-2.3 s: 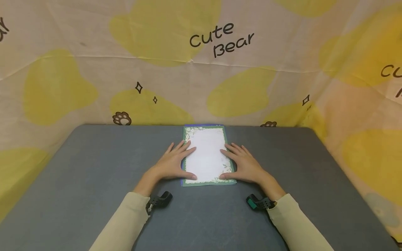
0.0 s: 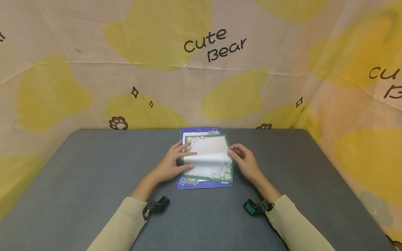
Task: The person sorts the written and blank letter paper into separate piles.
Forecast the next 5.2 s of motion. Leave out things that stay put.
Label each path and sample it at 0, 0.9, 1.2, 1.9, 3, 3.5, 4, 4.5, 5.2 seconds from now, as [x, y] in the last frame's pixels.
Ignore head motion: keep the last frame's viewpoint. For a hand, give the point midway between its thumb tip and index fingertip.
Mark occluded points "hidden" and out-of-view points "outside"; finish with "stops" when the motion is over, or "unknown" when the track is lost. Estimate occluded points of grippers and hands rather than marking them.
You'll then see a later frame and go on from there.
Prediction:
green-bordered letter paper: [208, 157] [215, 159] [215, 153] [223, 151] [255, 149] [253, 152] stops
left hand: [192, 160] [190, 148] [194, 148] [203, 148] [232, 146] [230, 151] [232, 151] [234, 152] [239, 155]
right hand: [227, 150] [231, 149] [231, 148] [239, 146] [269, 141] [267, 145] [264, 149] stops

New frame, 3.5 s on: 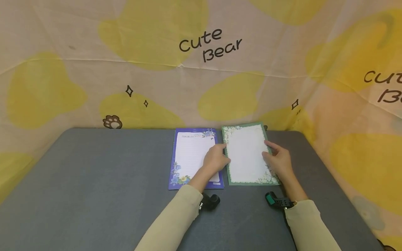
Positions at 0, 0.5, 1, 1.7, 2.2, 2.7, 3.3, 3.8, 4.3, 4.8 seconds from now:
left hand: [225, 152] [227, 152] [229, 153] [234, 156] [210, 158] [182, 151] [180, 159] stops
right hand: [262, 147] [259, 150] [257, 152] [256, 152] [256, 152] [256, 152] [220, 155] [203, 164] [204, 162] [214, 148]

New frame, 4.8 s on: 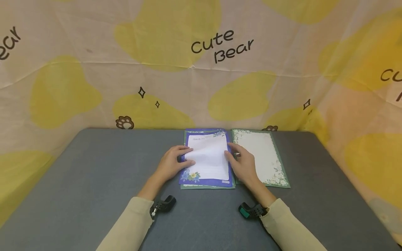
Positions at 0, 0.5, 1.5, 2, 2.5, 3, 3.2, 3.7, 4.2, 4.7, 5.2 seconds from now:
blue floral letter paper: [207, 157] [209, 156] [203, 149] [181, 142] [159, 146] [157, 152] [156, 154] [155, 157] stops
left hand: [191, 156] [190, 151] [181, 143] [159, 136] [137, 138] [136, 146] [136, 148] [135, 151] [135, 151] [155, 145] [186, 149]
right hand: [225, 148] [226, 146] [222, 145] [201, 141] [179, 146] [174, 151] [173, 153] [172, 155] [176, 151] [200, 156] [217, 157]

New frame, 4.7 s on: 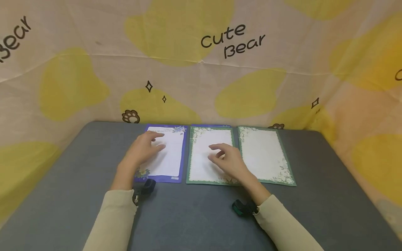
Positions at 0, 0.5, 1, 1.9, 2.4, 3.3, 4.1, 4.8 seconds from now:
green-bordered letter paper: [212, 154] [212, 154] [212, 154] [216, 154] [215, 153] [219, 153] [226, 148] [242, 137]
left hand: [161, 140] [192, 145] [199, 152] [200, 156] [198, 152] [195, 145] [198, 141] [212, 133]
right hand: [207, 152] [223, 154] [221, 158] [222, 159] [232, 144] [234, 142] [239, 139] [253, 133]

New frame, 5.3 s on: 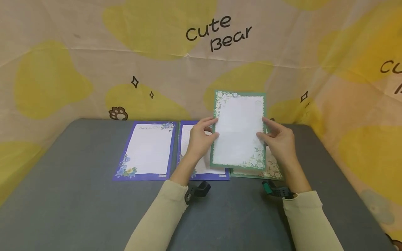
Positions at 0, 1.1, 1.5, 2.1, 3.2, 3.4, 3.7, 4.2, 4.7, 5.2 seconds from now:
green-bordered letter paper: [239, 130] [254, 135] [254, 141] [253, 145] [251, 150] stops
left hand: [216, 126] [230, 132] [231, 136] [230, 141] [231, 145] [232, 144] [225, 141] [188, 142] [188, 148] [190, 154]
right hand: [258, 125] [272, 127] [270, 133] [269, 139] [267, 142] [268, 143] [267, 143] [268, 143] [247, 138] [214, 156]

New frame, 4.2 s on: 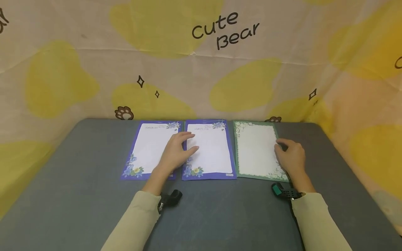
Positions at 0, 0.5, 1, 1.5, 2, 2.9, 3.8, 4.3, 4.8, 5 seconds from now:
blue floral letter paper: [208, 149] [208, 149] [209, 151] [209, 153] [209, 154] [210, 154] [215, 151] [214, 148] [208, 144] [201, 140]
left hand: [194, 141] [194, 147] [196, 153] [197, 154] [198, 155] [197, 153] [191, 139] [195, 142] [187, 138] [179, 135]
right hand: [276, 142] [254, 137] [221, 155] [220, 158] [221, 157] [225, 148] [230, 139] [229, 140] [224, 137] [217, 133]

